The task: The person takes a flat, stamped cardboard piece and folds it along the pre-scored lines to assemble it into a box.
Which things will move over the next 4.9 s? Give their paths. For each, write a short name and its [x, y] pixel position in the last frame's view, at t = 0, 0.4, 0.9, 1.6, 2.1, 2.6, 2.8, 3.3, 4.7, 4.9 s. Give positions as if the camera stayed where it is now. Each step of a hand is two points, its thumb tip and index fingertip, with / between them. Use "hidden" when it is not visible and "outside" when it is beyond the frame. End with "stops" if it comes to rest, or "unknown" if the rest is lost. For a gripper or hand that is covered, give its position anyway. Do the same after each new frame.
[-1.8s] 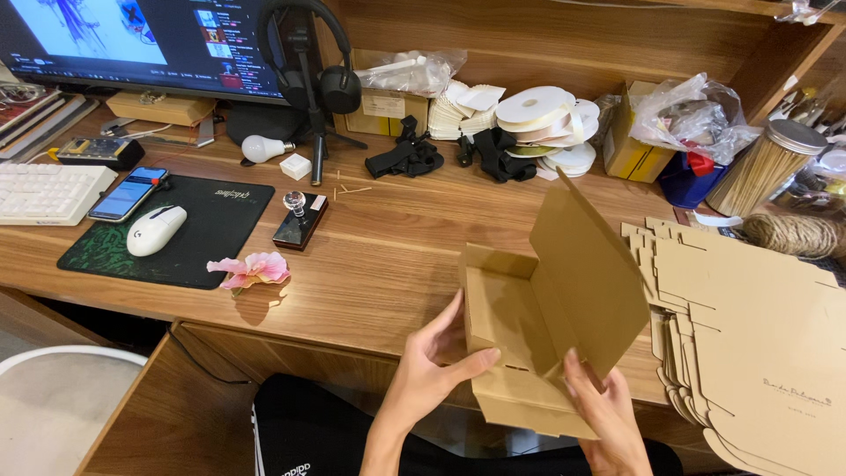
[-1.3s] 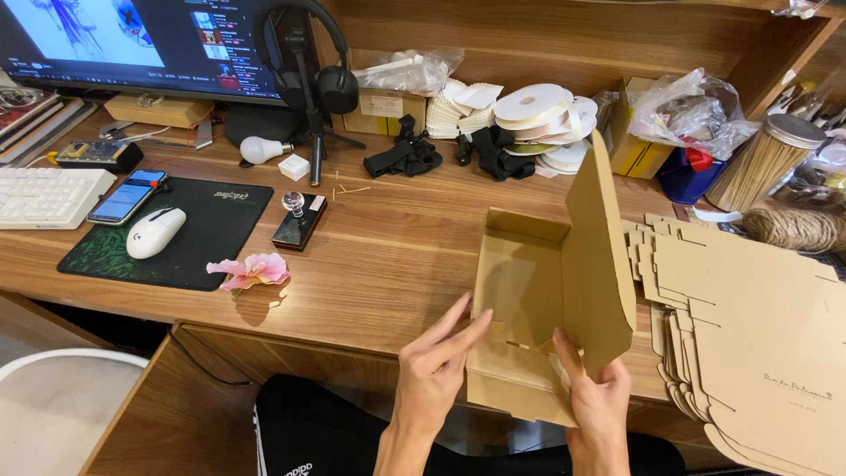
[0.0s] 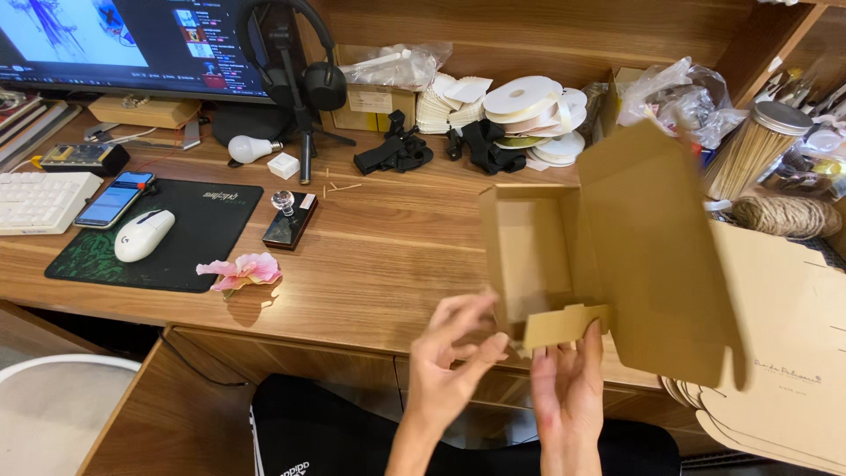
brown cardboard box: [595, 264] [519, 287] [538, 302] [589, 326] [602, 325] [616, 332] [623, 340] [627, 348] [531, 270] [550, 281]
left hand: [506, 350]/[494, 307] [524, 436]/[523, 364] [513, 441]/[508, 392] [526, 391]/[517, 379] [521, 387]/[510, 382] [520, 389]/[511, 386] [522, 391]/[516, 382] [521, 388]/[513, 384] [533, 373]/[522, 366] [509, 362]/[486, 322]
right hand: [597, 333]/[574, 316] [533, 334]/[505, 336] [495, 363]/[490, 350] [525, 338]/[553, 316] [524, 339]/[545, 320] [528, 339]/[546, 317] [530, 341]/[552, 320] [527, 342]/[551, 325] [554, 327]/[548, 327] [589, 329]/[575, 336]

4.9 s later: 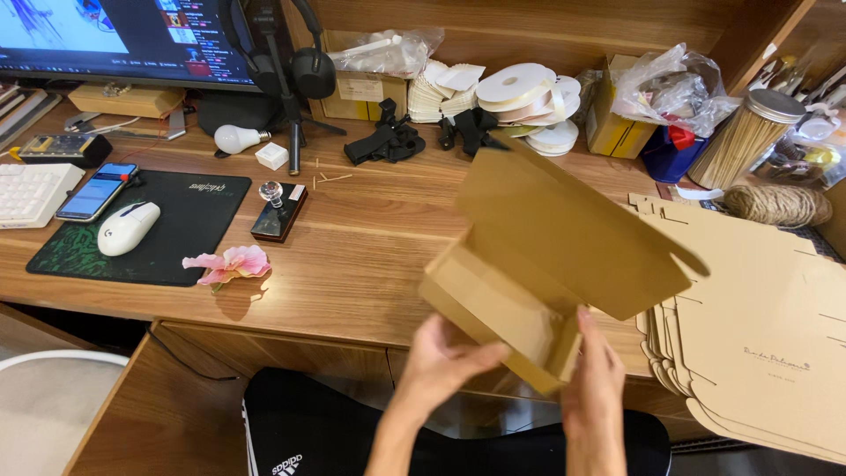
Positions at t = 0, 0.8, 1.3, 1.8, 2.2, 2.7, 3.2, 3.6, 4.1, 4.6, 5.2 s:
brown cardboard box: [542, 271] [507, 277] [505, 273] [496, 266] [506, 263] [509, 267] [512, 267] [514, 271] [515, 291] [521, 311] [514, 324]
left hand: [500, 353]/[478, 313] [444, 326]/[422, 282] [431, 315]/[422, 282] [413, 305]/[409, 276] [430, 311]/[425, 278] [440, 318]/[439, 299] [442, 315]/[439, 300] [440, 317]/[435, 303] [446, 321]/[435, 275] [454, 335]/[440, 285] [460, 340]/[434, 285]
right hand: [581, 319]/[566, 326] [589, 322]/[584, 303] [582, 328]/[594, 302] [580, 328]/[581, 293] [578, 329]/[573, 312] [590, 339]/[608, 311] [594, 333]/[589, 313] [598, 345]/[611, 315] [599, 344]/[582, 300] [600, 344]/[593, 346] [591, 352]/[610, 316]

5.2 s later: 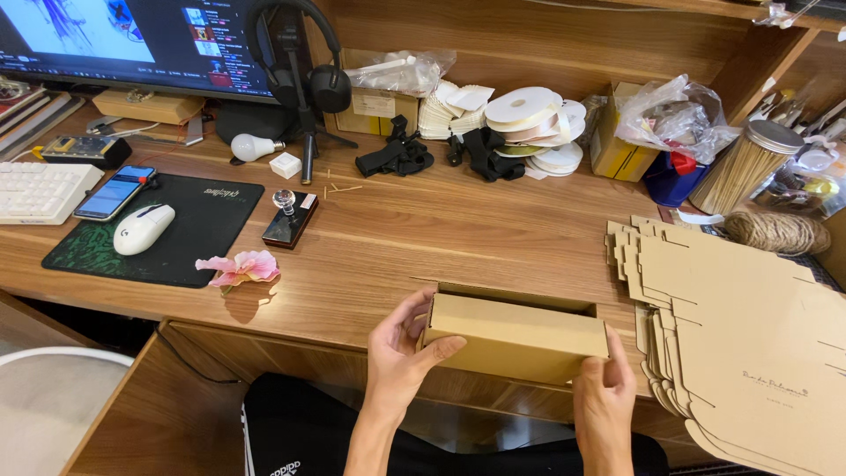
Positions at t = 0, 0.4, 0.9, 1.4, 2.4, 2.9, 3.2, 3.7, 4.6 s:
brown cardboard box: [516, 336] [512, 335] [511, 334] [518, 355] [516, 371] [518, 335] [516, 329] [517, 328] [512, 333]
left hand: [463, 348]/[439, 294] [458, 342]/[436, 289] [455, 349]/[440, 307] [451, 388]/[442, 346] [424, 384]/[423, 371] [448, 348]/[403, 284] [445, 325]/[425, 282] [447, 320]/[420, 258] [444, 320]/[418, 263]
right hand: [590, 367]/[610, 333] [563, 363]/[602, 325] [553, 368]/[582, 333] [605, 401]/[601, 369] [637, 410]/[613, 365] [583, 373]/[644, 322] [576, 357]/[627, 320] [578, 355]/[617, 321] [575, 353]/[611, 312]

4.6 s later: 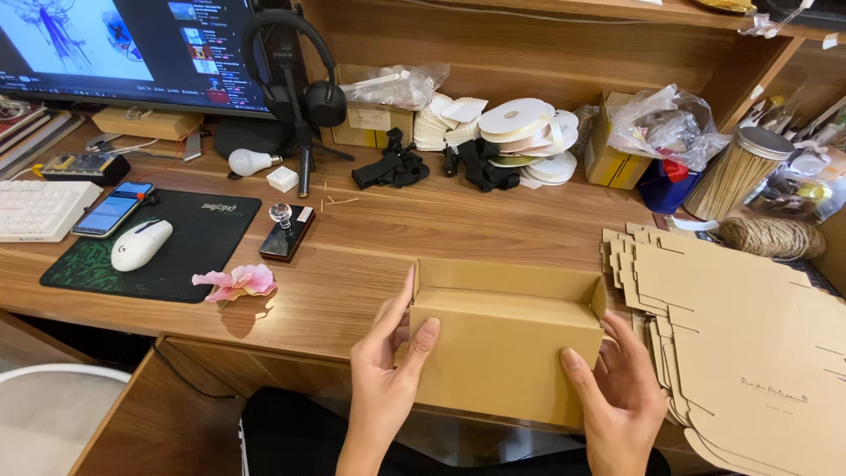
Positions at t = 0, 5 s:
brown cardboard box: [505, 344] [486, 288]
left hand: [436, 332]/[410, 275] [434, 262]/[447, 260]
right hand: [568, 362]/[604, 320] [533, 309]/[539, 299]

